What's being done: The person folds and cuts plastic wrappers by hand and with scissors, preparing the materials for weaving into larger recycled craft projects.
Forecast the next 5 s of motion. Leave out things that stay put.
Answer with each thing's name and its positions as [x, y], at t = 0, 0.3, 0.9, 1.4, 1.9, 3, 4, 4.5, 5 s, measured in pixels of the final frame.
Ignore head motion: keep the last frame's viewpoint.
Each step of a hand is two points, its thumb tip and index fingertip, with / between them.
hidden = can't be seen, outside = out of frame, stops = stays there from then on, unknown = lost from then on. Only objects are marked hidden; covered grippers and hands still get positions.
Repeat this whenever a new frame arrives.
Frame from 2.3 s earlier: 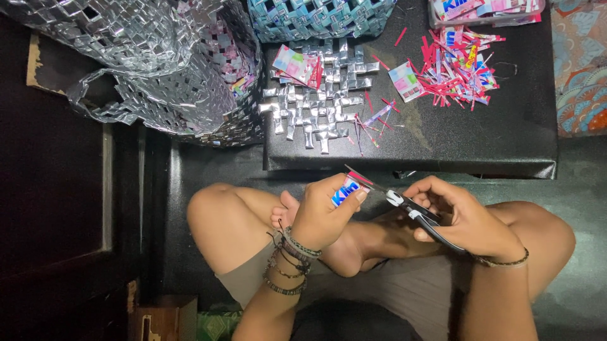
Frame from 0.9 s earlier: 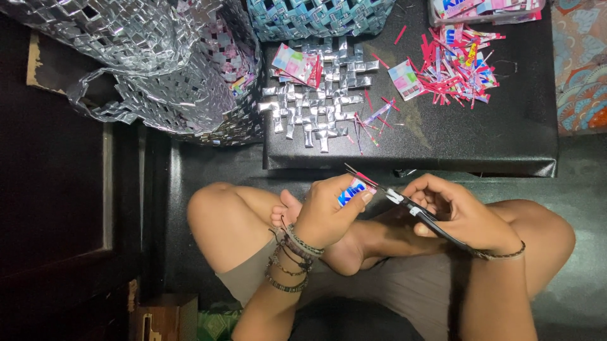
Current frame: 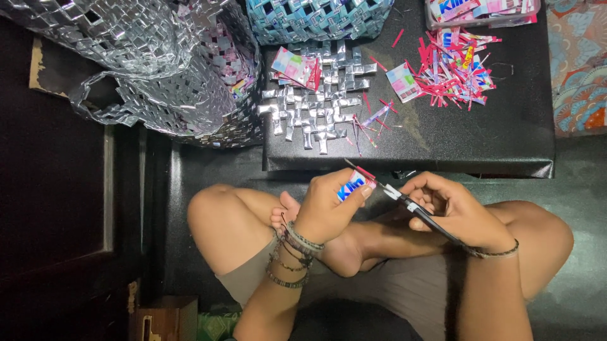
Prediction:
black and white scissors: [404, 200] [396, 169] [415, 135] [419, 132] [419, 132] [411, 145] [406, 203] stops
pink wrapper piece with blue Klin logo: [353, 188] [350, 156] [343, 151] [357, 159] [364, 169] [340, 174] [349, 186] [349, 186] [353, 189]
left hand: [367, 190]/[364, 191] [365, 161]/[361, 166] [347, 150]/[351, 164] [349, 159]/[360, 168] [360, 192]/[375, 166] [351, 172]/[352, 174] [358, 193]/[352, 193] [357, 192]/[351, 193] [362, 195]/[361, 191]
right hand: [411, 228]/[405, 196] [400, 198]/[398, 165] [424, 164]/[437, 134] [393, 173]/[387, 156] [382, 177]/[377, 184] [427, 177]/[435, 135] [419, 246]/[405, 197] [414, 239]/[404, 197] [415, 238]/[406, 198]

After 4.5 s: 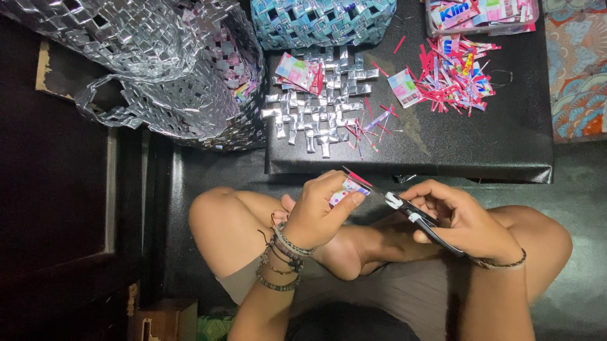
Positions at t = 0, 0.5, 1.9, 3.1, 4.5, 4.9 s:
black and white scissors: [406, 207] [405, 208] [418, 121] [419, 110] [463, 119] [485, 111]
pink wrapper piece with blue Klin logo: [349, 190] [353, 194] [333, 124] [331, 104] [321, 108] [339, 103]
left hand: [357, 196]/[351, 198] [362, 199]/[361, 196] [345, 133]/[340, 130] [335, 115]/[328, 127] [328, 109]/[311, 75] [331, 118]/[356, 114]
right hand: [414, 243]/[404, 201] [414, 242]/[405, 202] [427, 147]/[431, 121] [411, 131]/[436, 109] [465, 137]/[480, 114] [431, 147]/[451, 129]

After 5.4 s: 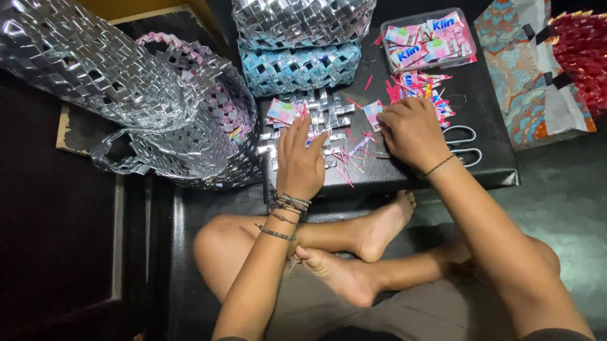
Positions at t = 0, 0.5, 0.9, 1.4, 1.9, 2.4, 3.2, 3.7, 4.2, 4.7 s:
pastel wrapper piece with barcode: [374, 115] [372, 112] [404, 132] [454, 162] [422, 169] [381, 223] [354, 178] [387, 150] [386, 89] [372, 77]
small bunch of thin wrapper trimmings: [353, 152] [353, 152] [353, 152] [353, 152] [353, 152] [353, 152] [353, 152] [353, 152] [353, 152] [350, 140]
left hand: [318, 147]/[326, 134] [330, 161]/[321, 116] [425, 140]/[425, 119] [440, 162]/[447, 146] [410, 167]/[398, 131] [373, 225]/[381, 227] [350, 167]/[355, 175] [341, 147]/[335, 141] [339, 141]/[332, 131] [316, 144]/[328, 130]
right hand: [385, 131]/[381, 116] [384, 118]/[383, 115] [420, 159]/[409, 149] [449, 195]/[454, 163] [415, 195]/[404, 179] [378, 238]/[371, 242] [364, 173]/[368, 185] [382, 162]/[391, 163] [388, 103]/[393, 97] [348, 162]/[350, 156]

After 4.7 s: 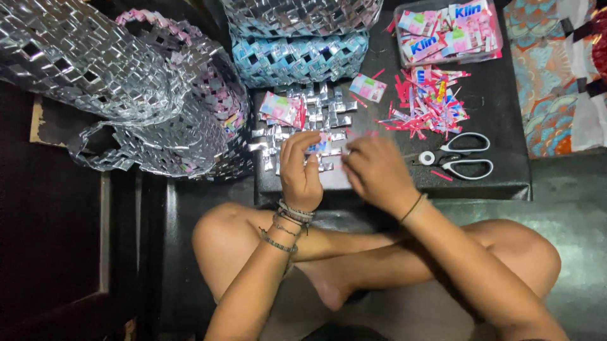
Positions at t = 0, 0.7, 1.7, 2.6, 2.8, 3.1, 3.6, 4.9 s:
pastel wrapper piece with barcode: [368, 88] [368, 88] [368, 88] [384, 94] [382, 94] [391, 99] [369, 95] [358, 91]
small bunch of thin wrapper trimmings: [349, 142] hidden [379, 131] stops
left hand: [310, 152]/[323, 137] [316, 151]/[326, 141] [328, 158]/[328, 140] [345, 166]/[324, 140] [344, 164]/[323, 140] [344, 162]/[324, 139] [340, 163]/[321, 141] [338, 162]/[320, 142]
right hand: [345, 166]/[347, 160] [358, 151]/[362, 151] [385, 121]/[387, 115] [388, 102]/[393, 81] [386, 103]/[390, 87] [401, 98]/[397, 94] [373, 119]/[373, 102] [379, 107]/[376, 99]

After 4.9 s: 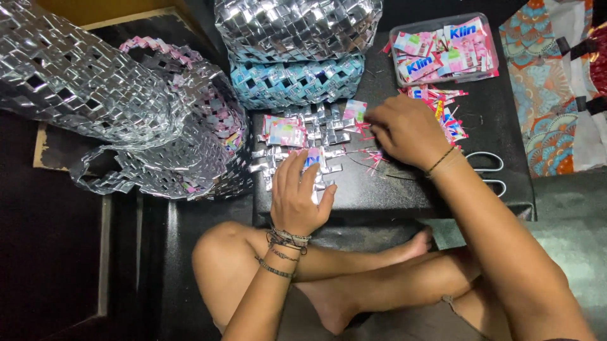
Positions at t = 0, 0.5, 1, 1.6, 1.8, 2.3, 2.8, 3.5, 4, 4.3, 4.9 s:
pastel wrapper piece with barcode: [356, 113] [356, 116] [377, 113] [361, 110] stops
small bunch of thin wrapper trimmings: [373, 158] [371, 161] [369, 159] [370, 161] hidden hidden hidden hidden hidden [380, 164] [385, 158]
left hand: [336, 184]/[318, 164] [336, 186]/[318, 166] [336, 184]/[318, 165] [336, 185]/[317, 166] [335, 185]/[317, 166] [336, 185]/[317, 166] [337, 186]/[319, 167] [334, 186]/[320, 172] [324, 188]/[321, 174] stops
right hand: [376, 128]/[374, 120] [364, 142]/[367, 138] [374, 141]/[370, 133] [370, 137]/[363, 121] [361, 162]/[359, 153] [365, 155]/[366, 151] [365, 154]/[367, 148] [357, 150]/[364, 144] [366, 150]/[367, 145] [377, 140]/[380, 136] [370, 161]/[365, 156]

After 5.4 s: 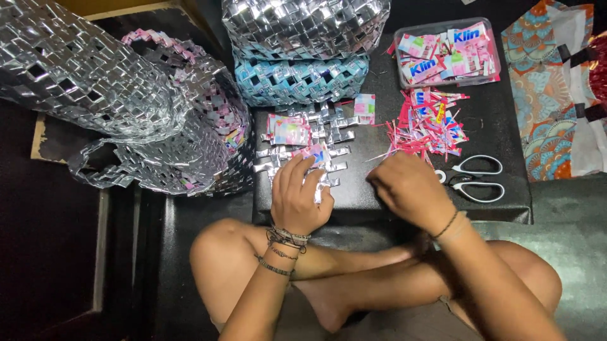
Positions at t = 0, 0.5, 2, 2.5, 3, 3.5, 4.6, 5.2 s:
pink wrapper piece with blue Klin logo: [312, 156] [312, 156] [312, 156] [317, 157] [292, 122] [290, 122] [324, 116] [301, 145]
stack of pink wrapper pieces: [288, 130] [288, 130] [288, 130] [288, 130] [288, 130] [277, 122] [312, 118] [322, 131]
small bunch of thin wrapper trimmings: [389, 152] [390, 146] [378, 136] stops
left hand: [325, 185]/[322, 170] [327, 185]/[322, 170] [278, 185]/[271, 173] [287, 184]/[285, 172] [288, 182]/[286, 172] [291, 178]/[286, 169] stops
right hand: [379, 182]/[374, 177] [374, 189]/[373, 183] [377, 183]/[374, 172] [318, 173]/[310, 151] [296, 136]/[284, 123] [288, 142]/[274, 108] [310, 140]/[306, 101] [323, 155]/[315, 110]

